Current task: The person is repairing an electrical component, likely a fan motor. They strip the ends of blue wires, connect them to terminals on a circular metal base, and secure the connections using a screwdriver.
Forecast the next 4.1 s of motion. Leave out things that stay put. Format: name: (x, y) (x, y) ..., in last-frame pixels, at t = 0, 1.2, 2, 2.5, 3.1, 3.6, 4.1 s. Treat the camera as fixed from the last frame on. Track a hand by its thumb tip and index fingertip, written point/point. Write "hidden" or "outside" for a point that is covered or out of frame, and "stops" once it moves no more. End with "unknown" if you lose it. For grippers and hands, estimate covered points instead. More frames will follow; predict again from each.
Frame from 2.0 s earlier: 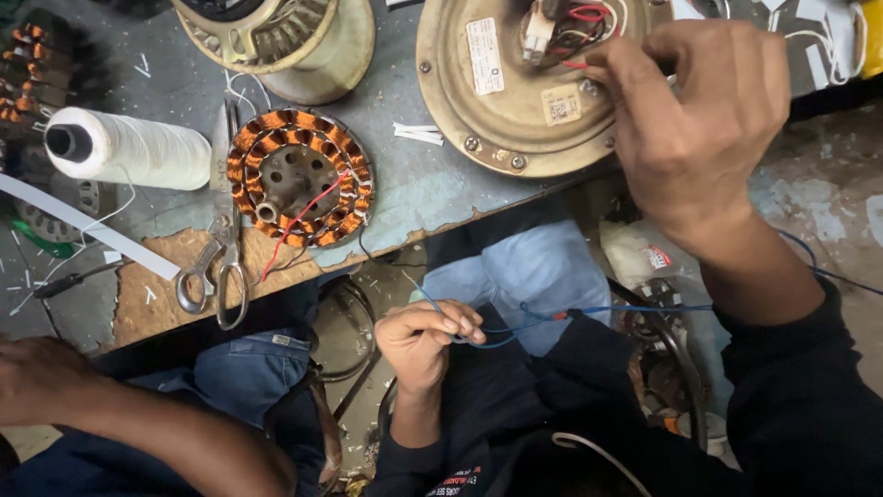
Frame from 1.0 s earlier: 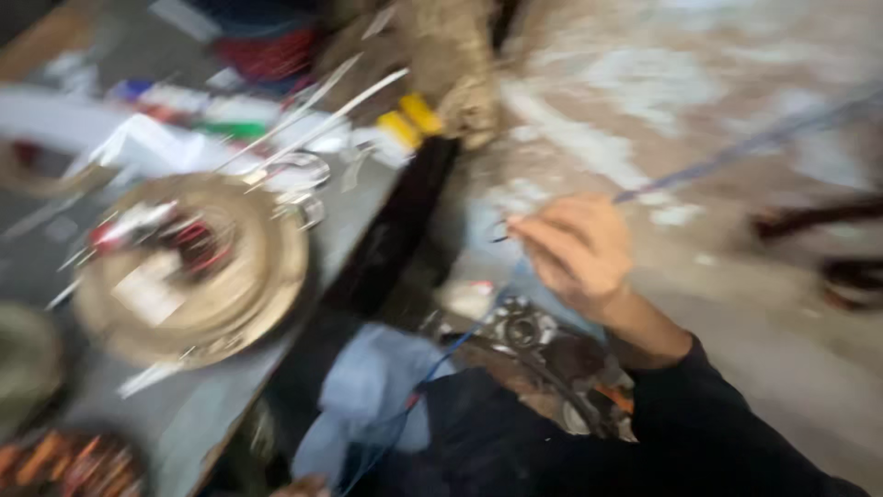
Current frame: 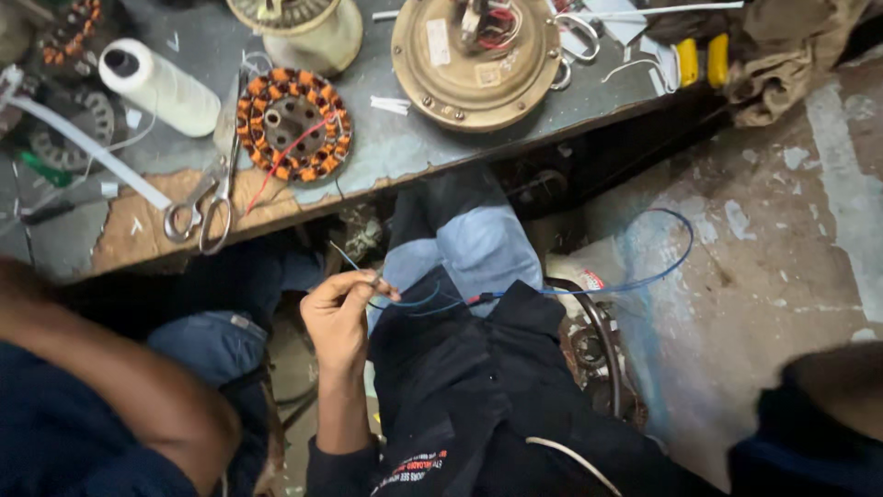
blue electrical wire: (486, 297) (456, 312) (466, 294) stops
left hand: (367, 283)/(371, 277) (378, 298)/(367, 280) unknown
right hand: (715, 299)/(694, 267) outside (747, 200)/(723, 181) (809, 336)/(800, 324) (738, 331)/(733, 325) (732, 327)/(725, 321) (737, 324)/(729, 318)

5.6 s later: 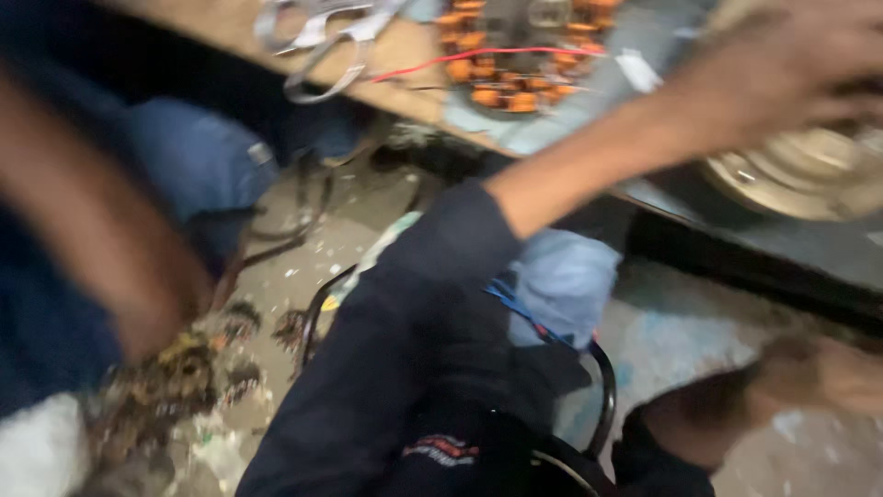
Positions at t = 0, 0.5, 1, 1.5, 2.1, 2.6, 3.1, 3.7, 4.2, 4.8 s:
right hand: (877, 358)/outside outside outside outside outside outside outside outside outside outside

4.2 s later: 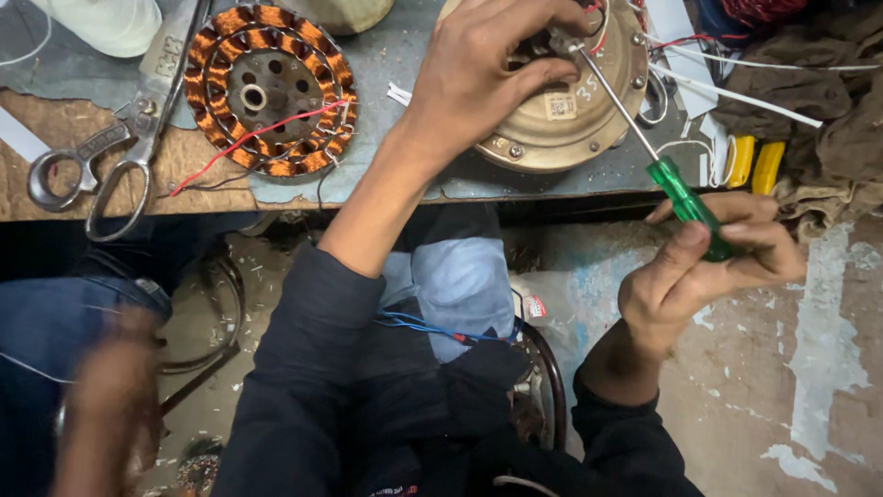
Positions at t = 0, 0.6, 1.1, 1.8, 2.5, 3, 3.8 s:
green-handled screwdriver: (658, 162) (659, 158) (651, 161) (656, 147) (661, 142) (665, 142) (670, 144)
left hand: (574, 77)/(576, 17) (573, 72)/(572, 20) (574, 73)/(572, 21) (579, 62)/(582, 2) (578, 64)/(582, 3) (580, 63)/outside (581, 71)/(586, 8)
right hand: (700, 222)/(729, 229) (709, 223)/(737, 218) (697, 226)/(716, 231) (697, 219)/(724, 206) (701, 218)/(737, 197) (733, 222)/(746, 194) (713, 227)/(770, 182)

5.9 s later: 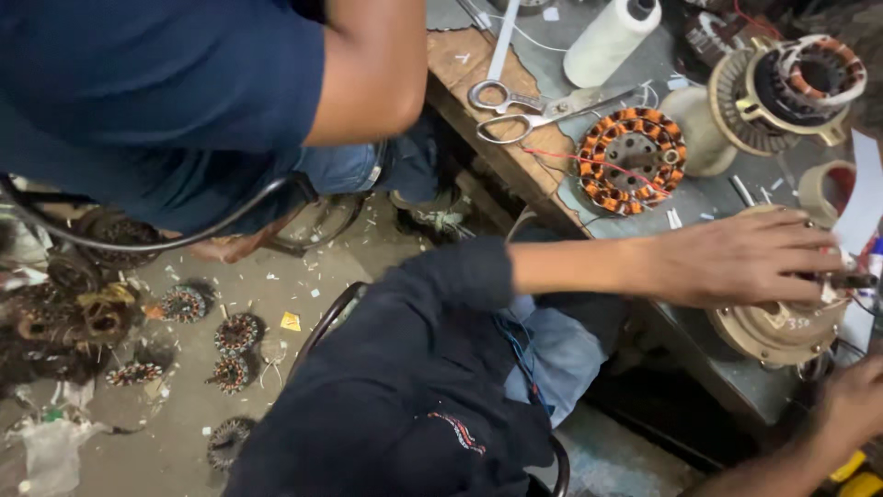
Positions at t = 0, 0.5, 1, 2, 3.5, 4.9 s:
green-handled screwdriver: hidden hidden hidden outside (603, 392) hidden
right hand: (853, 350)/(858, 350) (819, 392)/(822, 382) (789, 462)/(787, 450) (742, 450)/(731, 444) (603, 377)/(630, 353) unknown

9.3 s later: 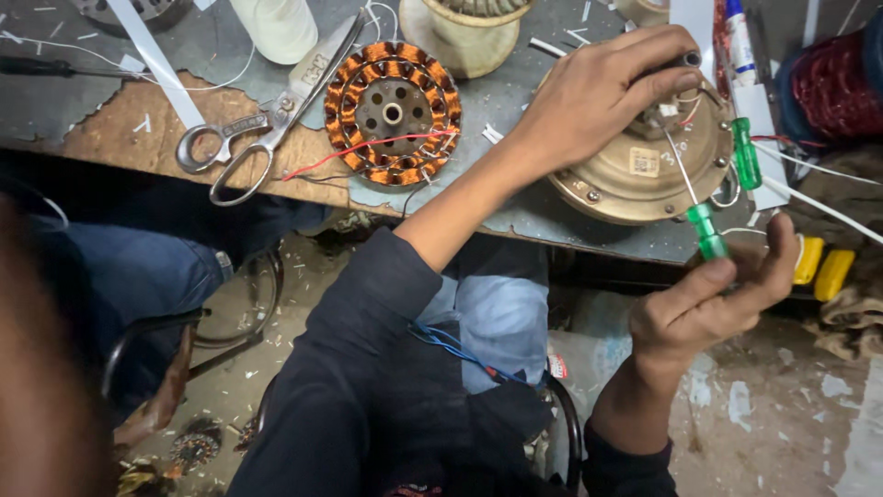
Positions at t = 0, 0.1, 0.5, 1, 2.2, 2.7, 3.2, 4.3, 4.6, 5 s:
green-handled screwdriver: (697, 208) (697, 208) (698, 208) (705, 204) (661, 217) (674, 215) (665, 217) (662, 215) (663, 216) (653, 216)
left hand: (687, 82)/(692, 48) (688, 81)/(693, 48) (683, 86)/(696, 51) (681, 86)/(709, 58) (655, 88)/(644, 73) (659, 84)/(645, 65) (654, 86)/(637, 74) (656, 86)/(648, 63) (656, 89)/(654, 66) (661, 86)/(659, 66)
right hand: (731, 267)/(784, 227) (720, 269)/(769, 225) (721, 260)/(759, 269) (736, 254)/(780, 254) (666, 264)/(716, 277) (686, 266)/(722, 274) (669, 274)/(714, 283) (674, 262)/(716, 274) (661, 264)/(709, 271) (638, 265)/(699, 269)

